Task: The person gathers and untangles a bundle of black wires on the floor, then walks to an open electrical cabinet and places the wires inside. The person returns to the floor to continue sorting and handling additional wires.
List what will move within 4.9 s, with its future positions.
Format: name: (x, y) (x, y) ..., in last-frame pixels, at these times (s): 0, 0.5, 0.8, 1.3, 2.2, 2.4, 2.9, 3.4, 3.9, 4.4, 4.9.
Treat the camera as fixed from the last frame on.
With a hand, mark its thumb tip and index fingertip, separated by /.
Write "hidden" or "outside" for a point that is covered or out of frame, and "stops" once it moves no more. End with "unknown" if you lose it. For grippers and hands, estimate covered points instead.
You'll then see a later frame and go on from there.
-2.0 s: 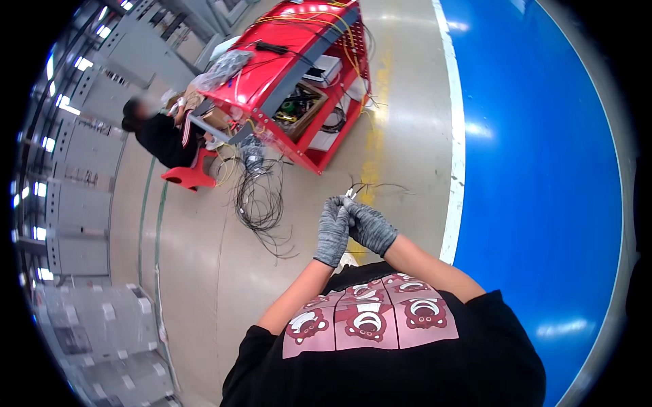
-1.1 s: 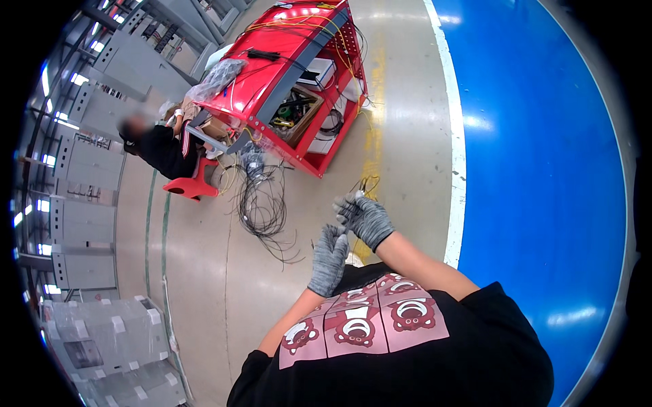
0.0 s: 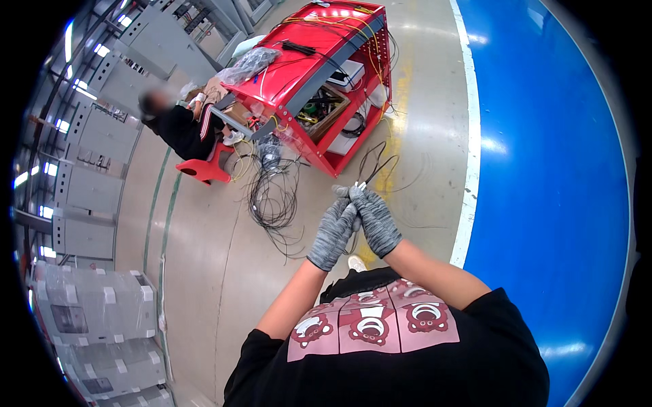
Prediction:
thin black wire bundle with white labels: (359, 186) (364, 196) (387, 206) (391, 191) (354, 212) (354, 214) (369, 212) (362, 220) (361, 222) (374, 229) (374, 218)
left hand: (355, 205)/(362, 203) (358, 216)/(363, 216) (335, 261)/(338, 267) (319, 257)/(324, 260) (350, 225)/(357, 227) (351, 225)/(357, 227) (358, 231)/(365, 235) (351, 236)/(361, 241) (355, 242)/(359, 240) (342, 272)/(344, 274) (303, 298)/(305, 299)
right hand: (354, 194)/(338, 199) (371, 184)/(360, 183) (427, 155)/(420, 156) (473, 130)/(461, 130) (354, 215)/(350, 221) (354, 214)/(352, 219) (369, 214)/(362, 223) (373, 207)/(363, 220) (363, 218)/(352, 226) (408, 175)/(399, 179) (431, 143)/(422, 146)

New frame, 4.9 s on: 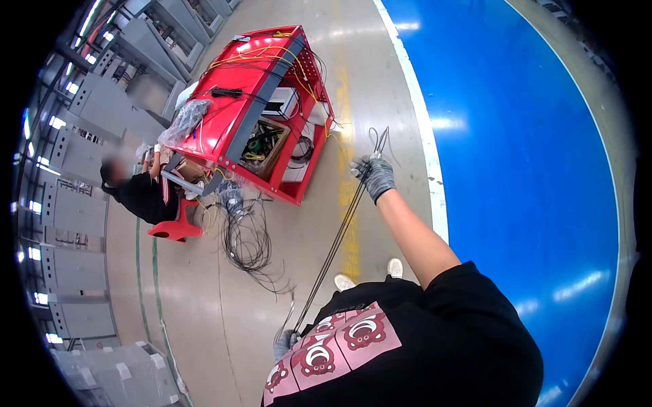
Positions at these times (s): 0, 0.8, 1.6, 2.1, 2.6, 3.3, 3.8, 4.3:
thin black wire bundle with white labels: (337, 242) (339, 212) (208, 247) (209, 208) (216, 175) (207, 178) (202, 182) (188, 163)
black zip tie: hidden hidden hidden hidden hidden (214, 86) (183, 104) (196, 157)
left hand: (295, 333)/(297, 333) (280, 329)/(280, 327) (197, 244)/(211, 232) (196, 200)/(205, 199) (204, 173)/(213, 174) (201, 176)/(209, 177) (191, 174)/(195, 170) (184, 168)/(192, 165)
right hand: (374, 152)/(366, 158) (386, 95)/(376, 99) (213, 255)/(219, 264) (230, 126)/(228, 126) (224, 87)/(224, 88) (215, 86)/(214, 87) (185, 100)/(184, 104) (200, 159)/(199, 155)

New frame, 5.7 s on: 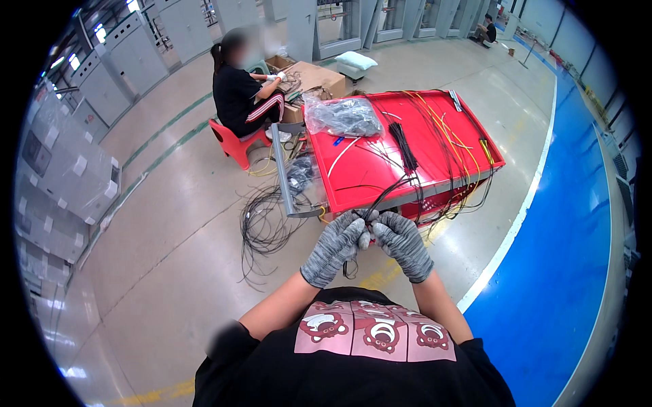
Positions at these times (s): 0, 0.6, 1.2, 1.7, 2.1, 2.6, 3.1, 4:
thin black wire bundle with white labels: (372, 208) (376, 206) (369, 205) (372, 208) (369, 220) (354, 213) (356, 209) (397, 234)
black zip tie: (368, 224) (379, 223) (361, 216) (362, 215) (361, 221) (360, 228) (360, 230) (392, 245)
left hand: (359, 220)/(373, 214) (365, 217)/(370, 212) (358, 216)/(361, 206) (361, 222)/(363, 212) (360, 233)/(359, 221) (356, 229)/(364, 231) (348, 222)/(348, 217) (387, 248)/(388, 240)
right hand: (375, 229)/(374, 228) (388, 228)/(394, 221) (367, 223)/(371, 221) (366, 223)/(369, 221) (369, 225)/(372, 219) (377, 228)/(375, 229) (368, 241)/(369, 241) (417, 251)/(407, 249)

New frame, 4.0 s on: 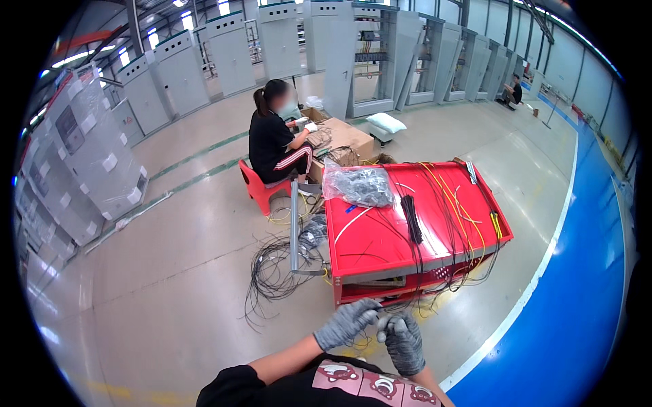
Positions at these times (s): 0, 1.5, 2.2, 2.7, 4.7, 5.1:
thin black wire bundle with white labels: (387, 305) (455, 209) (444, 173) (434, 244) (441, 306) (420, 384)
left hand: (376, 316)/(379, 309) (323, 76)/(315, 74) (394, 69)/(387, 66) (395, 143)/(396, 134) (449, 308)/(457, 306) (448, 383)/(448, 378)
right hand: (403, 324)/(394, 320) (523, 356)/(523, 349) (497, 345)/(501, 334) (492, 332)/(490, 318) (459, 328)/(469, 314) (457, 398)/(461, 390)

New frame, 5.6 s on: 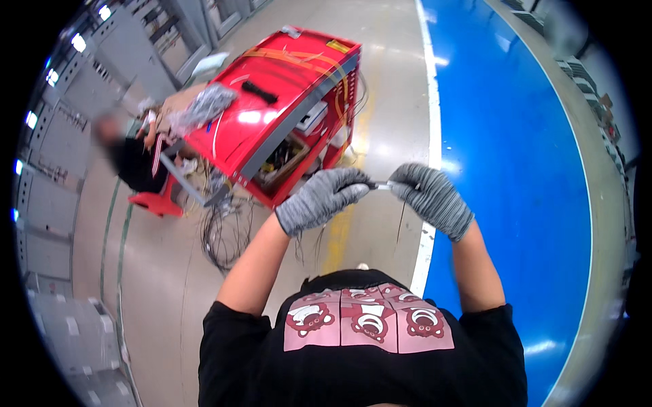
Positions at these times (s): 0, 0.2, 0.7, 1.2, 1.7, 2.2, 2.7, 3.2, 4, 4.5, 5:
thin black wire bundle with white labels: (331, 203) (281, 221) (231, 156) (273, 92) (226, 109) (267, 102) hidden hidden hidden hidden hidden
left hand: (365, 187)/(365, 184) (306, 165)/(323, 164) (96, 106)/(104, 98) (137, 92)/(141, 90) (156, 101)/(160, 99) (210, 262)/(210, 260) (211, 261)/(213, 262) (194, 246)/(197, 246) (186, 290)/(188, 290) (192, 288)/(194, 288) (215, 294)/(215, 293)
right hand: (398, 187)/(397, 179) (353, 180)/(354, 160) (349, 217)/(350, 213) (392, 153)/(389, 161) (273, 81)/(275, 83) (273, 88)/(272, 83) (254, 93)/(251, 80) (175, 165)/(168, 159) (171, 211)/(165, 207) (186, 235)/(186, 234) (252, 245)/(255, 246)

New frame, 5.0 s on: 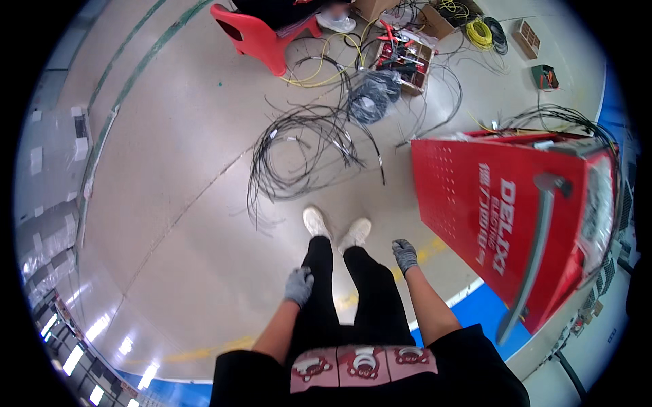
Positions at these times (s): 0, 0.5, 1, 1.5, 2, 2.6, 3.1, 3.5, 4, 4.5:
thick black wire bundle with white labels: (430, 122) (430, 122) (421, 130) (399, 121) (402, 186) outside outside outside outside outside
left hand: (310, 278)/(306, 270) (301, 264)/(298, 257) (302, 245)/(300, 239) (311, 255)/(310, 251) (381, 206)/(391, 201) (321, 371)/(345, 343) outside/(336, 398) outside/(324, 403) outside outside
right hand: (392, 242)/(391, 241) (383, 174)/(389, 170) (393, 148)/(399, 146) (396, 165)/(395, 160) (381, 268)/(375, 260) (377, 335)/(349, 326) (346, 393)/(338, 389) (340, 400)/(336, 392) (414, 344)/(402, 337) (445, 287)/(445, 283)

